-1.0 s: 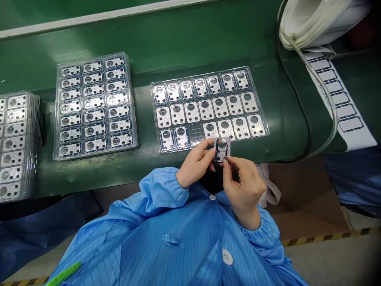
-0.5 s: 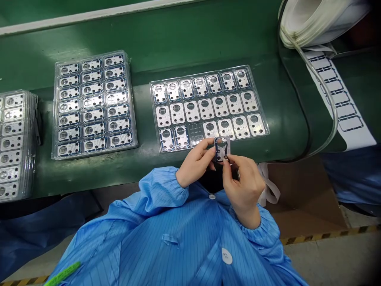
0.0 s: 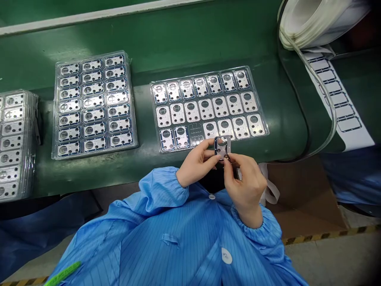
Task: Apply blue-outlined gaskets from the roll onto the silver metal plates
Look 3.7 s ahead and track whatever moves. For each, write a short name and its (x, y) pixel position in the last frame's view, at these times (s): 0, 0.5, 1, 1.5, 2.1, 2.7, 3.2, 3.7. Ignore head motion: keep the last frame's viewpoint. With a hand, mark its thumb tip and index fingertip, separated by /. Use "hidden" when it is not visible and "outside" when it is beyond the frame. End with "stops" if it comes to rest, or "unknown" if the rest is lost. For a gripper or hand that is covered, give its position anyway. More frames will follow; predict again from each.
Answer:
silver metal plate: (223, 148) (221, 144) (221, 146) (221, 147) (226, 152) (230, 158) (229, 160) (223, 165)
blue-outlined gasket: (220, 149) (219, 146) (220, 148) (220, 148) (225, 153) (230, 159) (229, 161) (223, 166)
left hand: (227, 158)/(224, 142) (226, 151)/(219, 139) (223, 153)/(218, 140) (226, 155)/(220, 141) (227, 160)/(224, 142) (227, 164)/(233, 149) (227, 168)/(234, 153) (226, 154)/(229, 159)
right hand: (227, 161)/(227, 156) (227, 168)/(221, 153) (231, 164)/(228, 153) (234, 163)/(230, 149) (230, 156)/(229, 154) (251, 148)/(236, 154) (241, 151)/(237, 160) (239, 157)/(230, 164)

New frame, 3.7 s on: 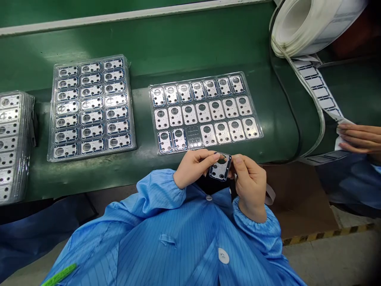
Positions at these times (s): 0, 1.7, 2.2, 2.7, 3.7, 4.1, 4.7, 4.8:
silver metal plate: (220, 167) (191, 133) stops
blue-outlined gasket: (220, 168) (191, 134) stops
blue-outlined gasket: hidden hidden hidden hidden (272, 190) (270, 192) (278, 194) (279, 196)
white gasket backing strip: (326, 102) (326, 102) (326, 102) (327, 119) (329, 155) (326, 157) (318, 159) (316, 158)
left hand: (222, 156)/(225, 161) (242, 194)/(241, 196) (233, 185)/(232, 185) (238, 182)/(235, 181) (270, 190)/(271, 182) (268, 196)/(264, 186) (265, 191)/(262, 189) (265, 192)/(262, 189)

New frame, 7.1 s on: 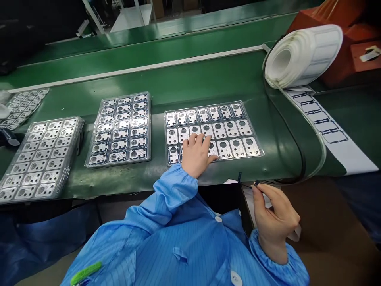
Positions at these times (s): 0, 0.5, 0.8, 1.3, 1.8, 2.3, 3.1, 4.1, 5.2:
silver metal plate: (213, 149) (213, 149) (213, 149) (225, 166) (228, 171) (228, 171) (228, 171) (227, 169) (226, 168)
blue-outlined gasket: (247, 182) (251, 180) (252, 180) (260, 176) (235, 174) (229, 174) (228, 173) (226, 171) (225, 169)
left hand: (216, 156)/(209, 139) (211, 154)/(207, 138) (210, 153)/(204, 134) (225, 165)/(225, 161) (227, 167)/(230, 167) (226, 167)/(230, 167) (224, 168)/(231, 166) (226, 166)/(230, 167) (223, 166)/(227, 164)
right hand: (251, 187)/(254, 185) (257, 188)/(259, 186) (256, 187)/(259, 186) (256, 184)/(258, 181) (237, 182)/(236, 180) (235, 182)/(234, 179) (233, 181)/(232, 178) (232, 183)/(231, 176) (234, 186)/(232, 170)

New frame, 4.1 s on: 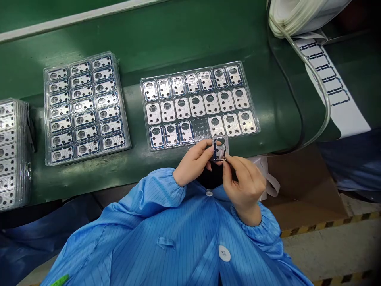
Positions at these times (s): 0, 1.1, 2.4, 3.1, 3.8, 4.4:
silver metal plate: (220, 149) (220, 147) (222, 151) (225, 154) (227, 154) (220, 163)
blue-outlined gasket: (219, 151) (218, 150) (222, 151) (225, 155) (227, 154) (220, 164)
left hand: (220, 146)/(223, 146) (216, 146)/(221, 143) (220, 149)/(224, 147) (221, 153)/(228, 148) (225, 159)/(227, 148) (222, 149)/(220, 157)
right hand: (226, 163)/(225, 157) (228, 166)/(226, 151) (227, 154)/(226, 153) (229, 150)/(227, 153) (234, 149)/(228, 154) (228, 155)/(224, 162)

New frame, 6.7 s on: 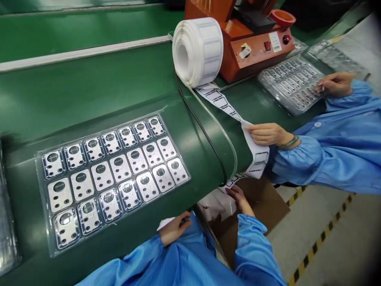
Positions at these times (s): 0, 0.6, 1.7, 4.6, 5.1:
silver metal plate: (147, 187) (147, 187) (147, 187) hidden (152, 214)
blue-outlined gasket: hidden (225, 223) (223, 243) hidden hidden
white gasket backing strip: (255, 147) (236, 181) (232, 188) hidden hidden
left hand: (191, 223)/(193, 220) (222, 231)/(225, 211) (218, 232)/(218, 219) unknown
right hand: (230, 179)/(230, 174) (248, 219)/(241, 208) (241, 248)/(234, 234) unknown

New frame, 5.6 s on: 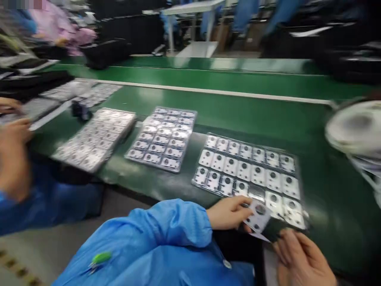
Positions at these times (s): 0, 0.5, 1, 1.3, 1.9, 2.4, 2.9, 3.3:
blue-outlined gasket: (274, 238) (257, 218) (258, 220) (259, 221) (261, 219) stops
left hand: (255, 216)/(259, 211) (260, 205)/(258, 207) (261, 208)/(258, 206) (261, 209)/(260, 208) (259, 210)/(261, 208) (260, 211)/(261, 207) (261, 209)/(261, 207) (259, 208)/(260, 205)
right hand: (285, 235)/(290, 235) (265, 224)/(261, 225) (267, 225)/(265, 225) (267, 226)/(266, 225) (268, 224)/(267, 224) (269, 225)/(266, 227) (270, 225)/(266, 226) (273, 232)/(267, 223)

